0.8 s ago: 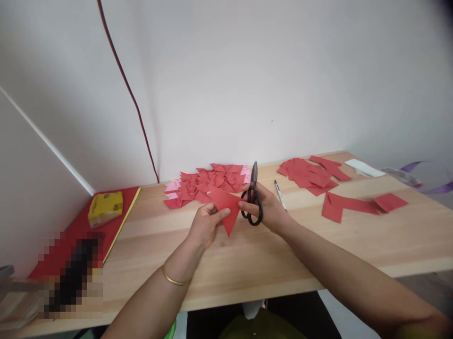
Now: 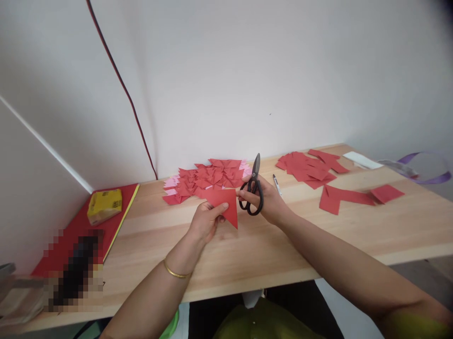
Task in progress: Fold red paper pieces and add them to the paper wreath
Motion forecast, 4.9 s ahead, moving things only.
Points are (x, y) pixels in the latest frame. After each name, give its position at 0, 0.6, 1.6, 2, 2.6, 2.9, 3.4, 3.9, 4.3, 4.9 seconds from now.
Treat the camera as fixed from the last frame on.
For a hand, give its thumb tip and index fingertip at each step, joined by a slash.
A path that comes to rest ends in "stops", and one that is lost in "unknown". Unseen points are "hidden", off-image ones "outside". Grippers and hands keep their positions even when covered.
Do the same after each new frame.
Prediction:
black scissors: (253, 186) (242, 198) (241, 203) (270, 173) (296, 176) (310, 178) stops
folded red paper triangle: (226, 202) (218, 198) (215, 196) (218, 197) (219, 198) (219, 198) (226, 197) (227, 199) (205, 187) (227, 192)
left hand: (228, 205)/(228, 199) (222, 198)/(221, 195) (222, 199)/(218, 197) (224, 200)/(219, 203) (227, 203)/(221, 206) (227, 203)/(222, 208) (233, 206)/(228, 213) (235, 209)/(233, 212) (215, 196)/(211, 206) (212, 194)/(208, 202)
right hand: (240, 193)/(244, 182) (232, 209)/(234, 196) (232, 213)/(233, 201) (267, 179)/(267, 170) unknown

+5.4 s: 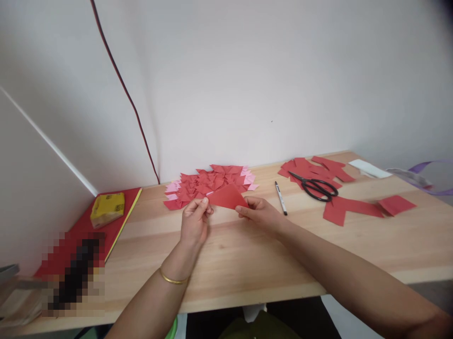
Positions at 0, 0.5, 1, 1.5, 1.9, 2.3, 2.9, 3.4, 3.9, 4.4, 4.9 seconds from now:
folded red paper triangle: (228, 197) (222, 195) (218, 203) (220, 203) (229, 213) (227, 209) (230, 208) (227, 213) (225, 212) (228, 209) (234, 212)
left hand: (208, 200)/(207, 207) (200, 197)/(201, 203) (226, 210)/(222, 211) (216, 202)/(214, 202) (225, 209)/(224, 212) (221, 206)/(220, 212) (224, 209)/(225, 209) (223, 209)/(222, 210) (218, 203)/(223, 207) (226, 210)/(228, 210) (232, 217)/(233, 213)
right hand: (237, 207)/(243, 215) (238, 203)/(241, 216) (234, 210)/(236, 220) (231, 220)/(234, 226) (239, 204)/(242, 209) (242, 201)/(241, 205) (241, 202)/(243, 204) (240, 208)/(239, 206) (243, 207)/(240, 210) (244, 206)/(239, 208) (237, 211)/(234, 212)

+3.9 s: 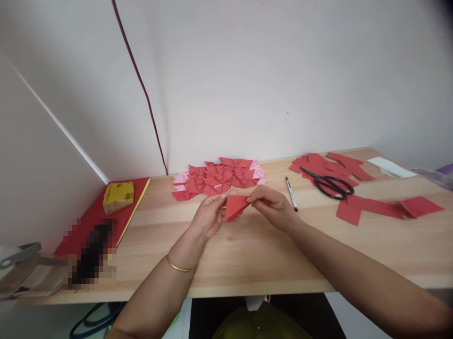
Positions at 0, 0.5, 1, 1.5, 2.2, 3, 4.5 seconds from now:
folded red paper triangle: (235, 204) (237, 202) (243, 204) (244, 198) (245, 198) (249, 206) (252, 203)
left hand: (227, 195)/(232, 200) (236, 202)/(237, 203) (242, 210)/(242, 206) (239, 205)/(236, 197) (237, 203)/(236, 200) (240, 208)/(237, 212) (240, 207)/(240, 213)

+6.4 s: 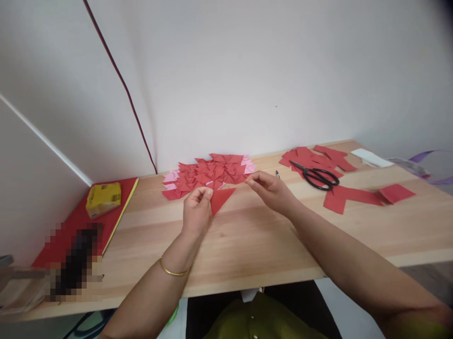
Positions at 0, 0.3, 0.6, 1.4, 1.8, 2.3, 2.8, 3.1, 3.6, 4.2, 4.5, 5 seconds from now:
folded red paper triangle: (220, 199) (239, 206) (224, 199) (226, 202) (235, 201) (241, 198) (246, 191) (243, 196) (240, 199) (239, 206) (238, 206) (240, 213)
left hand: (211, 190)/(211, 194) (233, 202)/(234, 208) (215, 194)/(216, 198) (219, 194)/(220, 199) (230, 200)/(232, 200) (224, 206)/(225, 207) (225, 196)/(224, 202) (229, 200)/(228, 196) (228, 202)/(229, 202) (230, 203)/(230, 207) (227, 202)/(228, 205) (230, 210)/(228, 215)
right hand: (250, 183)/(248, 186) (238, 204)/(240, 209) (252, 195)/(253, 199) (251, 189)/(249, 191) (240, 196)/(240, 199) (246, 190)/(248, 194) (252, 181)/(254, 186) (248, 186)/(250, 190) (240, 199)/(237, 194) (238, 201)/(243, 205) (241, 199)/(244, 202) (239, 207)/(243, 209)

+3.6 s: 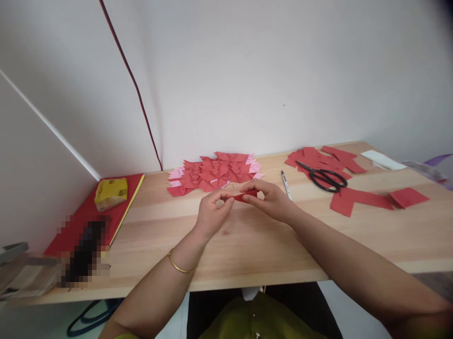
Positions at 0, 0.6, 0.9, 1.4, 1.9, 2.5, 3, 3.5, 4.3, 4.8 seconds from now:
folded red paper triangle: (245, 197) (243, 204) (243, 204) (244, 211) (244, 208) (249, 202) (243, 204) (242, 201) (240, 195) (237, 196)
left hand: (233, 199)/(233, 200) (235, 201)/(234, 205) (231, 200)/(233, 202) (234, 208)/(232, 213) (228, 206)/(231, 210) (224, 199)/(223, 205) (242, 205)/(237, 211) (242, 214)/(236, 224) (236, 200)/(232, 200) (227, 193)/(225, 196)
right hand: (245, 197)/(242, 192) (243, 199)/(247, 203) (246, 197)/(249, 200) (243, 205)/(247, 207) (246, 202)/(251, 204) (249, 195)/(255, 199) (246, 195)/(250, 199) unknown

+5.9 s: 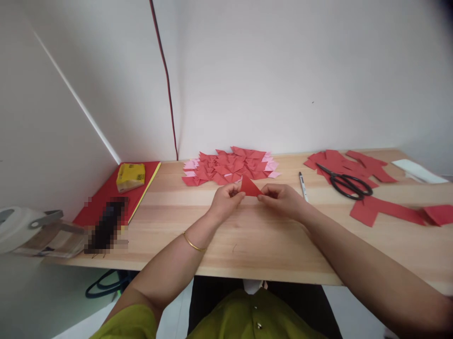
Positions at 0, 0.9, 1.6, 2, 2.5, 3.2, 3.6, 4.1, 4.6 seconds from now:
folded red paper triangle: (249, 187) (262, 202) (255, 203) (244, 195) (253, 198) (275, 187) (261, 199) (252, 189) (252, 191)
left hand: (246, 193)/(241, 197) (254, 198)/(249, 202) (251, 195)/(251, 200) (239, 188)/(238, 195) (251, 194)/(253, 197) (237, 194)/(240, 195) (254, 199)/(254, 197) (254, 197)/(252, 192) (248, 191)/(244, 191)
right hand: (258, 197)/(262, 201) (264, 187)/(266, 194) (265, 199)/(264, 201) (275, 185)/(274, 187) (258, 195)/(258, 198) (276, 176)/(278, 181) (259, 192)/(256, 197) (257, 195)/(255, 195) (262, 190)/(263, 193)

